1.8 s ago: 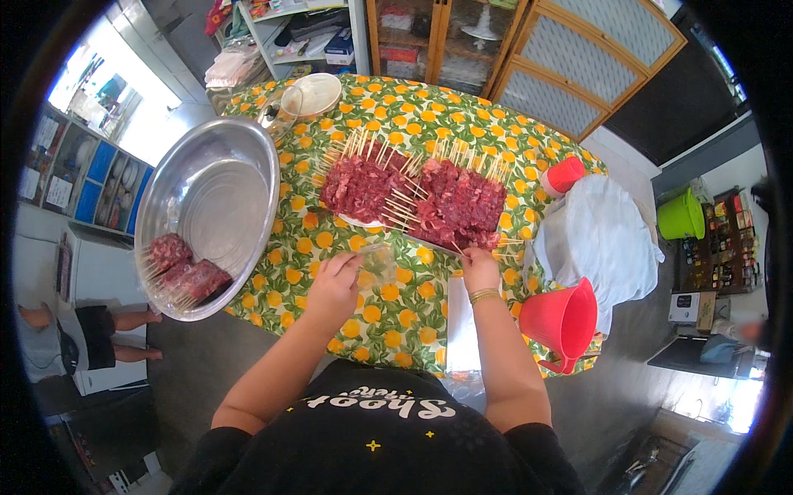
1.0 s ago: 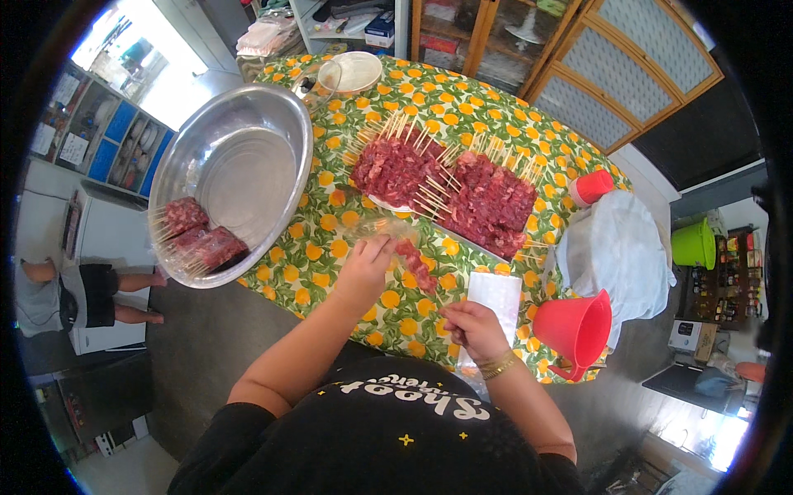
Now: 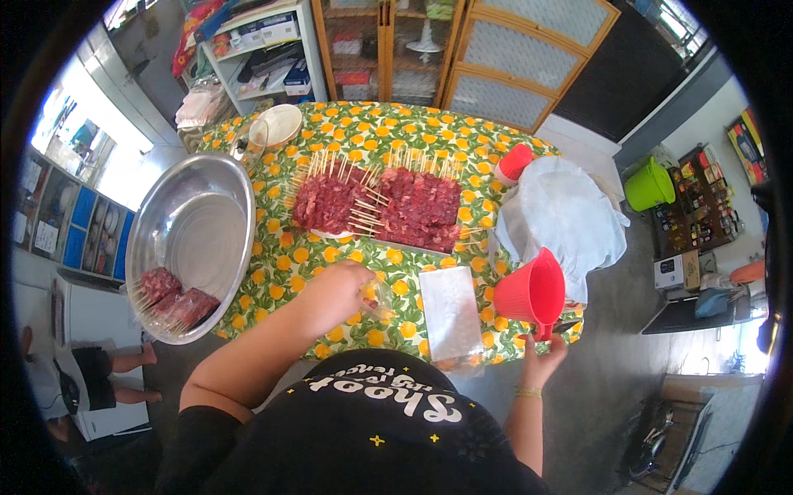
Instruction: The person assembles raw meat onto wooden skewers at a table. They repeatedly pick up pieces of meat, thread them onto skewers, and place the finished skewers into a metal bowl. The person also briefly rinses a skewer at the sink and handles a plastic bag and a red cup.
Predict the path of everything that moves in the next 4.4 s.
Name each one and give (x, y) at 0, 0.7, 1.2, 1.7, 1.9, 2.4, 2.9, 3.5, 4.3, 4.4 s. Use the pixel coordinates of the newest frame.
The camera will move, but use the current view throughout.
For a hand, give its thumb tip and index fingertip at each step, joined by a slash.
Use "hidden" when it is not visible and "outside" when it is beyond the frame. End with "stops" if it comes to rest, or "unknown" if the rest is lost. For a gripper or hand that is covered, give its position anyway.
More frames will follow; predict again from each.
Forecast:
clear plastic bag: (375, 298) (394, 275) (384, 277) (376, 277) (374, 278) (371, 279) (367, 273) (405, 251) (360, 269) (359, 269)
red plastic pitcher: (533, 292) (527, 298) (500, 276) (484, 269) (482, 266) (478, 254) (483, 237) (528, 260) (522, 281) (522, 281)
raw meat skewer: (369, 302) (388, 284) (376, 278) (368, 278) (366, 279) (362, 281) (360, 274) (398, 262) (363, 281) (361, 279)
left hand: (356, 291)/(372, 276) (380, 262)/(410, 241) (384, 246)/(426, 215) (377, 247)/(419, 217) (378, 251)/(420, 219) (375, 251)/(418, 217) (364, 240)/(409, 206) (378, 240)/(408, 215) (343, 277)/(355, 251) (341, 276)/(352, 250)
right hand: (536, 335)/(553, 335) (615, 299)/(626, 264) (578, 232)/(598, 158) (539, 209)/(560, 144) (528, 206)/(549, 143) (506, 188)/(520, 123) (549, 157)/(560, 102) (609, 275)/(596, 265) (502, 286)/(512, 275) (487, 275)/(494, 266)

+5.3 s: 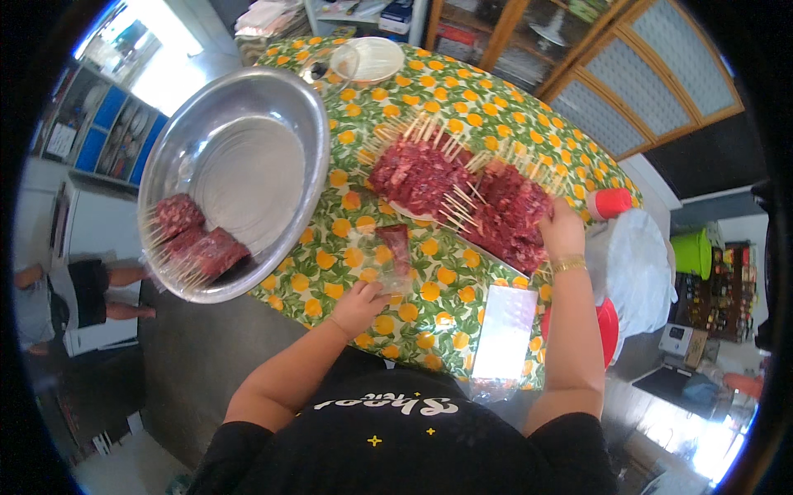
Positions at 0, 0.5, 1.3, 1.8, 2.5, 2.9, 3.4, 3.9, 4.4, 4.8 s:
raw meat skewer: (530, 204) (471, 291) (400, 254) hidden hidden hidden hidden hidden hidden hidden
raw meat skewer: hidden hidden hidden hidden (452, 301) (396, 262) hidden hidden hidden hidden
raw meat skewer: hidden hidden hidden hidden hidden hidden hidden (506, 230) (437, 308) (394, 264)
left hand: (376, 306)/(390, 297) (388, 299)/(403, 284) (384, 311)/(398, 298) (384, 314)/(396, 304) (389, 310)/(402, 291) (391, 310)/(404, 291) (391, 313)/(403, 301) (392, 311)/(404, 295) (394, 307)/(405, 289) (396, 309)/(409, 290)
right hand: (545, 213)/(550, 214) (510, 336)/(518, 339) (414, 299)/(420, 299) (476, 190)/(478, 186) (501, 327)/(498, 328) (421, 307)/(420, 307) (467, 238)/(469, 236) (518, 229)/(522, 229) (488, 327)/(487, 327) (425, 304)/(426, 303)

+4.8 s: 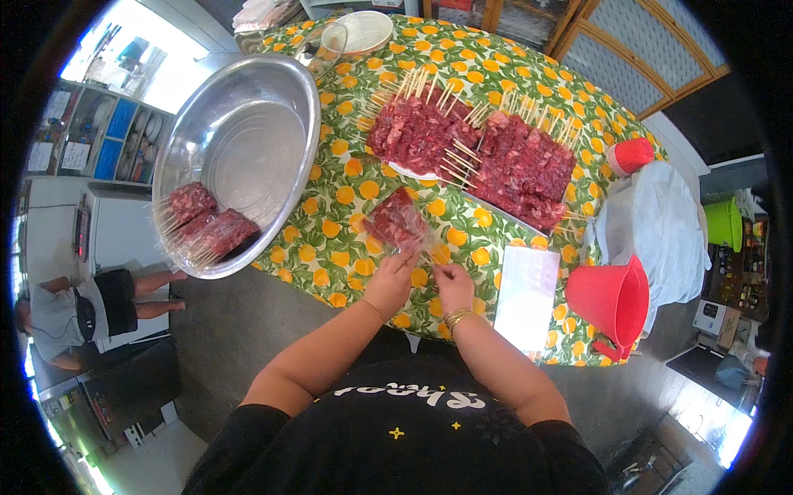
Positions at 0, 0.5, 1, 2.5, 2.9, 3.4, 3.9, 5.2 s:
raw meat skewer: hidden hidden (435, 136) (400, 235) hidden hidden hidden hidden
raw meat skewer: hidden hidden hidden hidden hidden (487, 165) (508, 241) hidden
left hand: (406, 276)/(417, 254) (407, 284)/(418, 264) (409, 278)/(406, 266) (411, 273)/(405, 270) stops
right hand: (438, 270)/(439, 269) (442, 259)/(445, 257) (472, 146)/(469, 144) (440, 277)/(442, 276) (463, 224)/(465, 220) (507, 161)/(510, 160) (566, 267)/(570, 266) (439, 252)/(444, 250)

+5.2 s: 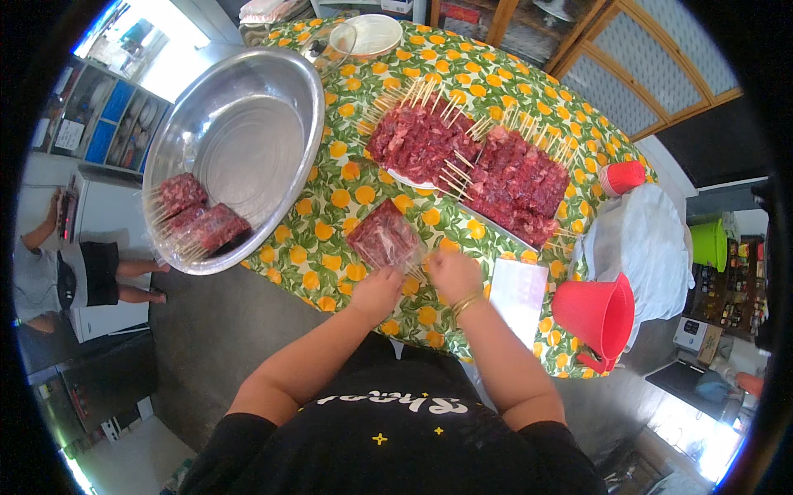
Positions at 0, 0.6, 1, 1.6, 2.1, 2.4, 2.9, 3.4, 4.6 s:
raw meat skewer: hidden (505, 197) (512, 230) (469, 269) (456, 276) (462, 263) (480, 253) (497, 240) (394, 232)
left hand: (399, 286)/(395, 280) (400, 282)/(396, 277) (398, 279)/(393, 273) (394, 280)/(388, 276) (399, 279)/(391, 276) (434, 314)/(435, 306) (475, 332)/(511, 296) (427, 300)/(420, 280) (405, 279)/(400, 273)
right hand: (432, 261)/(436, 259) (535, 186)/(539, 186) (566, 263)/(563, 262) (531, 293)/(527, 293) (531, 294)/(531, 293) (552, 290)/(552, 288) (591, 302)/(590, 297) (567, 293)/(568, 292) (431, 261)/(437, 263)

